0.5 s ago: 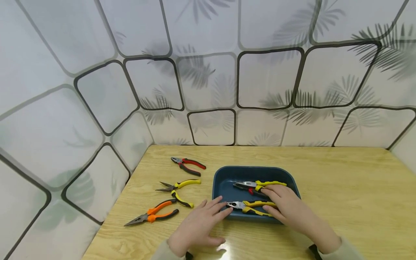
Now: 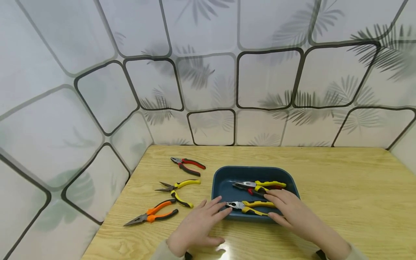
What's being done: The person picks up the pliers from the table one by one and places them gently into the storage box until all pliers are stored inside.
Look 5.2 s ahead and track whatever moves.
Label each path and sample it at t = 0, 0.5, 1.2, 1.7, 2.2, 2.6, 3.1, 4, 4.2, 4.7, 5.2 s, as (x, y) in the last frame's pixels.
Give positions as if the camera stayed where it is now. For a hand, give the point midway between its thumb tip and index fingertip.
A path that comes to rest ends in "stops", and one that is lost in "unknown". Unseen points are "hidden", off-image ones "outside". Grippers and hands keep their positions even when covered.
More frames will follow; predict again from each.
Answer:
right hand: (265, 205) (277, 210) (279, 219) (280, 221) (280, 220) (279, 222) stops

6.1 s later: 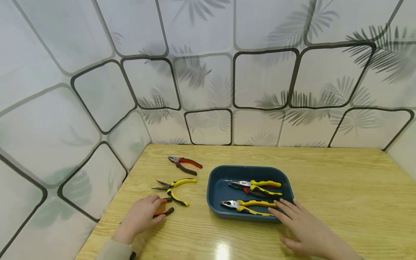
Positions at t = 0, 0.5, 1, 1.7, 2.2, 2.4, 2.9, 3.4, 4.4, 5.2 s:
orange and black long-nose pliers: (147, 212) (148, 212) (148, 211) (147, 212) (148, 203) (152, 198) (164, 191) (181, 182) (215, 181) (236, 180)
left hand: (165, 209) (167, 207) (169, 206) (168, 208) (169, 197) (172, 193) (184, 188) (202, 182) (238, 184) (258, 183)

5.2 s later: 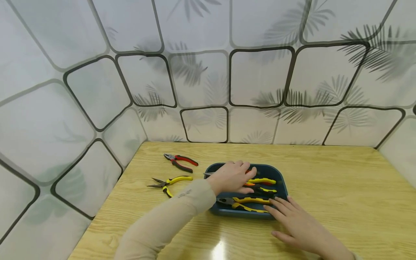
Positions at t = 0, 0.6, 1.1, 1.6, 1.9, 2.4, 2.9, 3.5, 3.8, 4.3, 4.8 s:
orange and black long-nose pliers: (231, 178) (232, 184) (233, 189) stops
left hand: (253, 181) (254, 186) (250, 194) (251, 198) (251, 199) (250, 200) (247, 198) (236, 191) (233, 188) (222, 181) (201, 179)

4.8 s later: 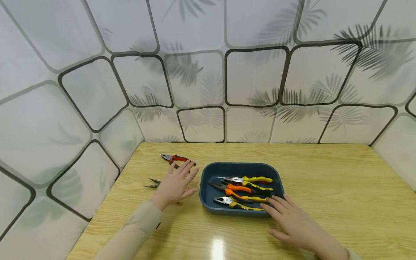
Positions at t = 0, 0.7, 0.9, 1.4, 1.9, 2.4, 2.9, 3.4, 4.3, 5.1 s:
yellow needle-nose pliers with dark open jaws: (161, 185) (161, 185) (161, 185) (161, 185) (164, 185) (164, 186) (164, 188) (164, 189) (163, 180) (172, 175)
left hand: (198, 178) (187, 186) (186, 189) (183, 191) (184, 189) (185, 189) (186, 192) (187, 193) (188, 183) (199, 178)

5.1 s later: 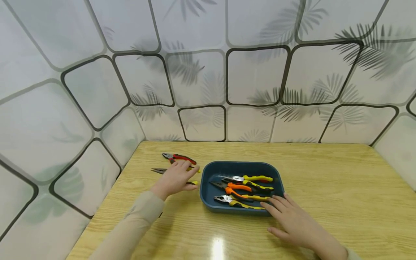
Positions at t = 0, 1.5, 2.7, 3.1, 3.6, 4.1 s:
yellow needle-nose pliers with dark open jaws: (173, 173) (214, 175) (228, 182) (226, 185) stops
left hand: (199, 177) (240, 181) (253, 182) (251, 184) (253, 189) (251, 191)

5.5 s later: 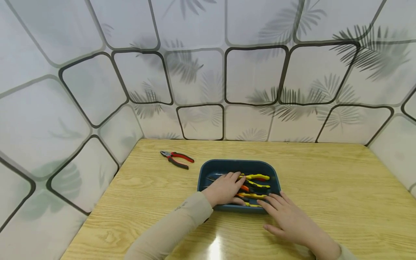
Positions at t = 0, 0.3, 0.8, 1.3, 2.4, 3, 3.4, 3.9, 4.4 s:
left hand: (246, 190) (246, 189) (245, 182) (241, 179) (212, 173) (194, 171) (189, 170) (190, 163) (191, 164)

